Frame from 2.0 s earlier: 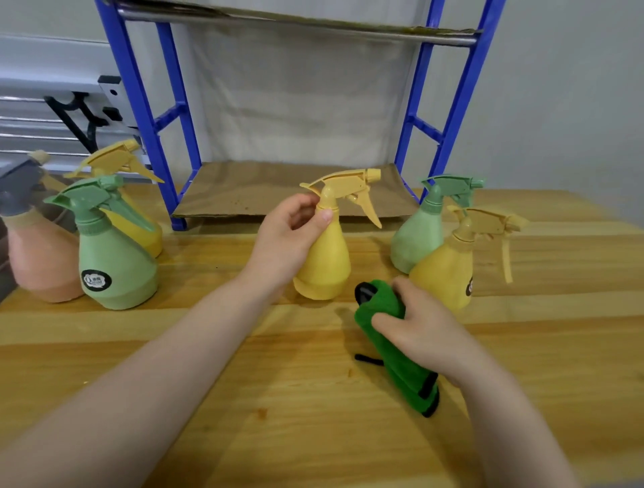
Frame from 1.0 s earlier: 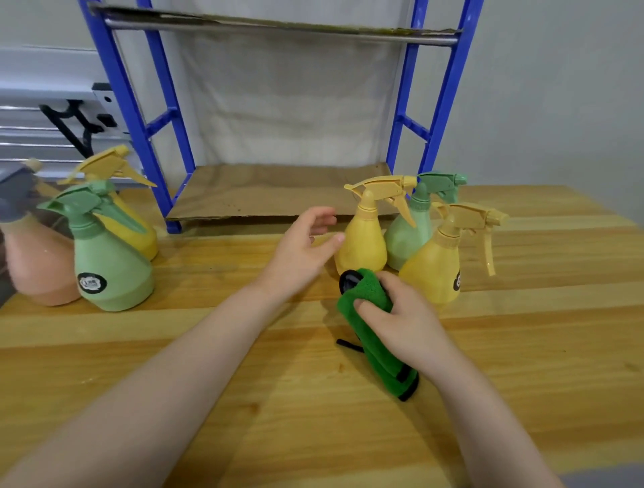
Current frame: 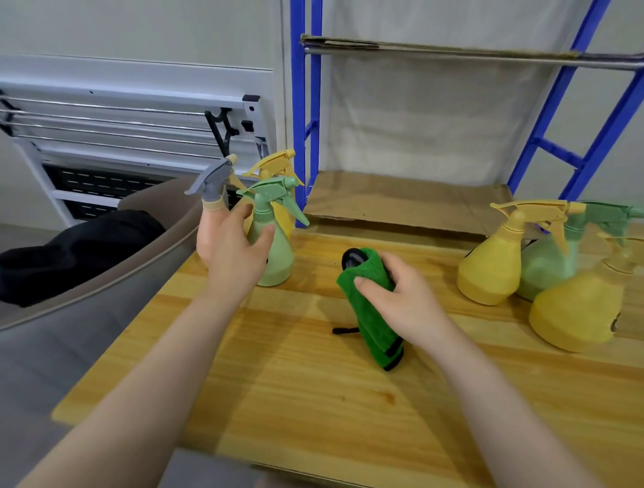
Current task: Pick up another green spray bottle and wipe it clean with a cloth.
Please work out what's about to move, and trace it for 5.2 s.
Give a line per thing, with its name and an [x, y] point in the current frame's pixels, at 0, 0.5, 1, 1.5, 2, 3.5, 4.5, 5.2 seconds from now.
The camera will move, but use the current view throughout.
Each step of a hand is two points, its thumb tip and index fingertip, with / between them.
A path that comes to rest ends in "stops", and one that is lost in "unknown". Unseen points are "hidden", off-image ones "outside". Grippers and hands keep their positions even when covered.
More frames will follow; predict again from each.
green spray bottle: [272, 241] [301, 240] [367, 251] [377, 266] [388, 278] [391, 265] [362, 232] [400, 240]
green cloth with black trim: [370, 309] [392, 298] [417, 277] [414, 279] [413, 292] [395, 273] [403, 264] [405, 269]
left hand: [273, 221]/[261, 204] [304, 204]/[302, 193] [362, 215]/[370, 204] [379, 227]/[390, 217] [395, 236]/[397, 223] [392, 237]/[396, 230] [328, 197]/[338, 190] [408, 246]/[399, 218]
right hand: [355, 276]/[355, 256] [376, 267]/[376, 245] [431, 240]/[428, 251] [437, 237]/[411, 253] [427, 241]/[408, 239] [392, 260]/[395, 231] [391, 266]/[414, 226] [384, 265]/[405, 246]

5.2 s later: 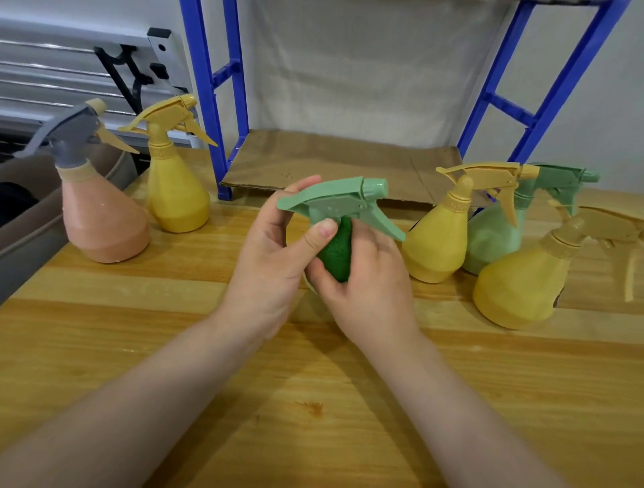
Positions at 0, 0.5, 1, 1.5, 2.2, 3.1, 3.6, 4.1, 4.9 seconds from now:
green spray bottle: [327, 216] [297, 213] [304, 206] [320, 212] [308, 236] [315, 247] [279, 208] [326, 224] [276, 205]
green cloth with black trim: [337, 252] [330, 246] [356, 246] [374, 249] [370, 313] [325, 273] [321, 271] [341, 260] [319, 258]
left hand: [335, 225]/[324, 188] [274, 177]/[273, 168] [255, 162]/[265, 160] [278, 176]/[286, 166] [276, 186]/[297, 170] [325, 225]/[321, 206] [243, 163]/[241, 160] [346, 236]/[332, 213] [238, 158]/[230, 159]
right hand: [309, 249]/[338, 222] [292, 265]/[349, 200] [308, 261]/[369, 193] [325, 247]/[375, 192] [348, 224]/[307, 256] [315, 253]/[326, 208] [306, 259]/[343, 201] [318, 249]/[353, 209] [283, 272]/[345, 200]

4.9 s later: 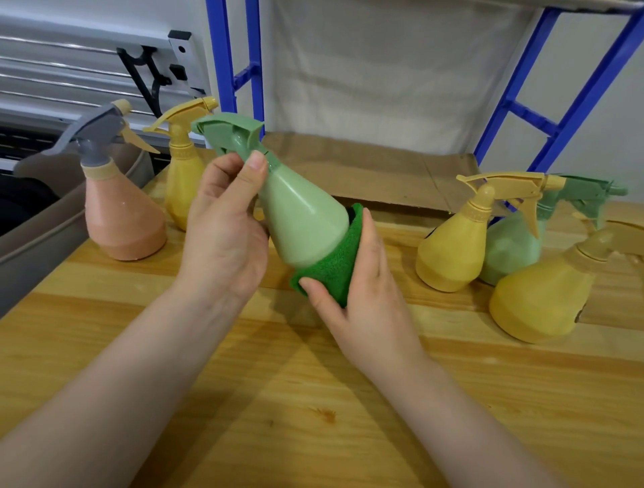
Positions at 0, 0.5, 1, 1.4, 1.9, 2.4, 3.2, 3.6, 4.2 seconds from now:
green spray bottle: [297, 209] [321, 226] [329, 244] [338, 250] [334, 255] [330, 252] [329, 247] [339, 259] [326, 245]
green cloth with black trim: [337, 264] [349, 291] [381, 323] [378, 296] [378, 325] [387, 317] [372, 266] [382, 275] [375, 282]
left hand: [261, 161]/[253, 163] [286, 181]/[285, 176] [318, 197]/[304, 182] [326, 210]/[314, 191] [332, 218]/[324, 194] [325, 209]/[322, 189] [347, 250]/[350, 227] [356, 263]/[359, 246] [345, 248]/[351, 223]
right hand: [300, 277]/[365, 206] [377, 229]/[349, 227] [374, 241]/[351, 252] [393, 230]/[372, 265] [374, 257]/[355, 262] [369, 235]/[363, 284] [371, 228]/[378, 212] [367, 228]/[385, 245] [355, 239]/[362, 236]

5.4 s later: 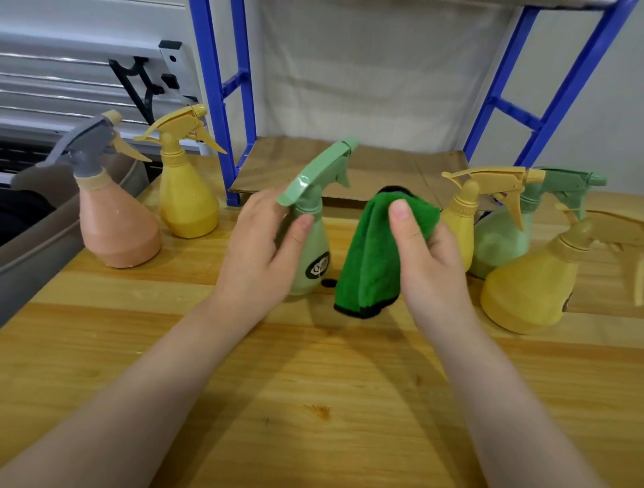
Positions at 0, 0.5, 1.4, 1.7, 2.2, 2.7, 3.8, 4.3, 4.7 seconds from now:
green spray bottle: [311, 244] [317, 285] [311, 293] [313, 293] [308, 291] [319, 290] [341, 211] [392, 208] [387, 208]
green cloth with black trim: [375, 254] [389, 248] [375, 281] [374, 289] [365, 297] [384, 294] [364, 305] [388, 297] [386, 297]
left hand: [306, 213]/[310, 187] [328, 235]/[353, 239] [326, 233]/[336, 251] [332, 230]/[345, 238] [315, 226]/[332, 229] [315, 226]/[329, 235] [339, 158]/[352, 163] [396, 172]/[401, 170] [371, 199]/[367, 177]
right hand: [395, 202]/[372, 206] [408, 207]/[413, 175] [345, 228]/[365, 205] [343, 230]/[345, 217] [350, 235]/[333, 230] [375, 206]/[349, 246] [329, 258]/[349, 274] [359, 239]/[384, 261] [362, 239]/[378, 258]

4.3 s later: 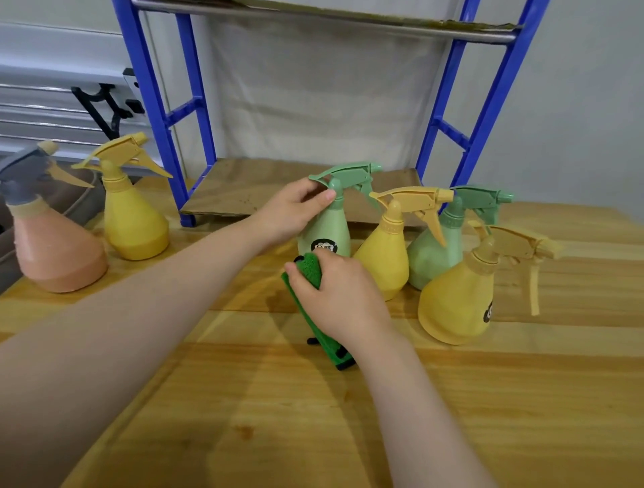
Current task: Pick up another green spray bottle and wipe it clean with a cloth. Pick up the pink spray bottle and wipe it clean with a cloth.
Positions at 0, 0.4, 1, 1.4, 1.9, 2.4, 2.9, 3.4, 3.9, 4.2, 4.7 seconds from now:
pink spray bottle: [52, 241] [52, 241] [52, 241] [52, 241] [59, 245] [201, 268] [232, 277] [226, 281] [244, 297] [244, 305] [237, 297]
green cloth with black trim: [315, 314] [316, 314] [259, 329] [245, 323] [246, 323] [287, 296] [288, 287] [255, 299] [260, 287] [250, 301] [252, 291]
left hand: [331, 193]/[338, 191] [307, 219]/[307, 197] [63, 273]/[67, 265] [26, 214]/outside [38, 200]/[23, 187] [201, 225]/[191, 211] [221, 234]/[229, 223] [224, 241]/[236, 222] [239, 249]/[255, 225] [245, 249]/[259, 235] [232, 243]/[246, 225]
right hand: [287, 259]/[313, 279] [291, 258]/[311, 276] [246, 293]/[253, 272] [235, 283]/[236, 271] [234, 280]/[227, 269] [285, 247]/[297, 255] [308, 236]/[291, 251] [279, 251]/[261, 259] [241, 266]/[257, 226] [239, 266]/[240, 238] [240, 272]/[251, 232]

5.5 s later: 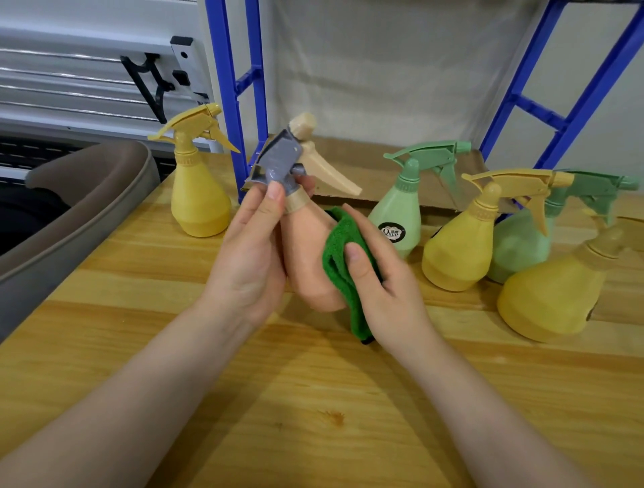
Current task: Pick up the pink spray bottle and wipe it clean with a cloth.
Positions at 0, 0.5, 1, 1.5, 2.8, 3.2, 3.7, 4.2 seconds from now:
pink spray bottle: [309, 244] [297, 231] [329, 281] [291, 249] [334, 283] [312, 241] [300, 237] [313, 306]
green cloth with black trim: [345, 267] [350, 268] [342, 277] [335, 281] [361, 274] [338, 273] [340, 282] [341, 296]
left hand: [281, 184]/[299, 167] [242, 172]/[267, 158] [332, 220]/[359, 198] [255, 170]/[281, 157] [364, 253]/[366, 216] [301, 195]/[309, 171] [256, 167]/[282, 161] [327, 225]/[352, 220]
right hand: [348, 246]/[342, 208] [353, 247]/[358, 211] [339, 251]/[340, 216] [340, 258]/[335, 223] [341, 251]/[357, 217] [332, 261]/[351, 213] [343, 254]/[345, 214] [337, 259]/[331, 223]

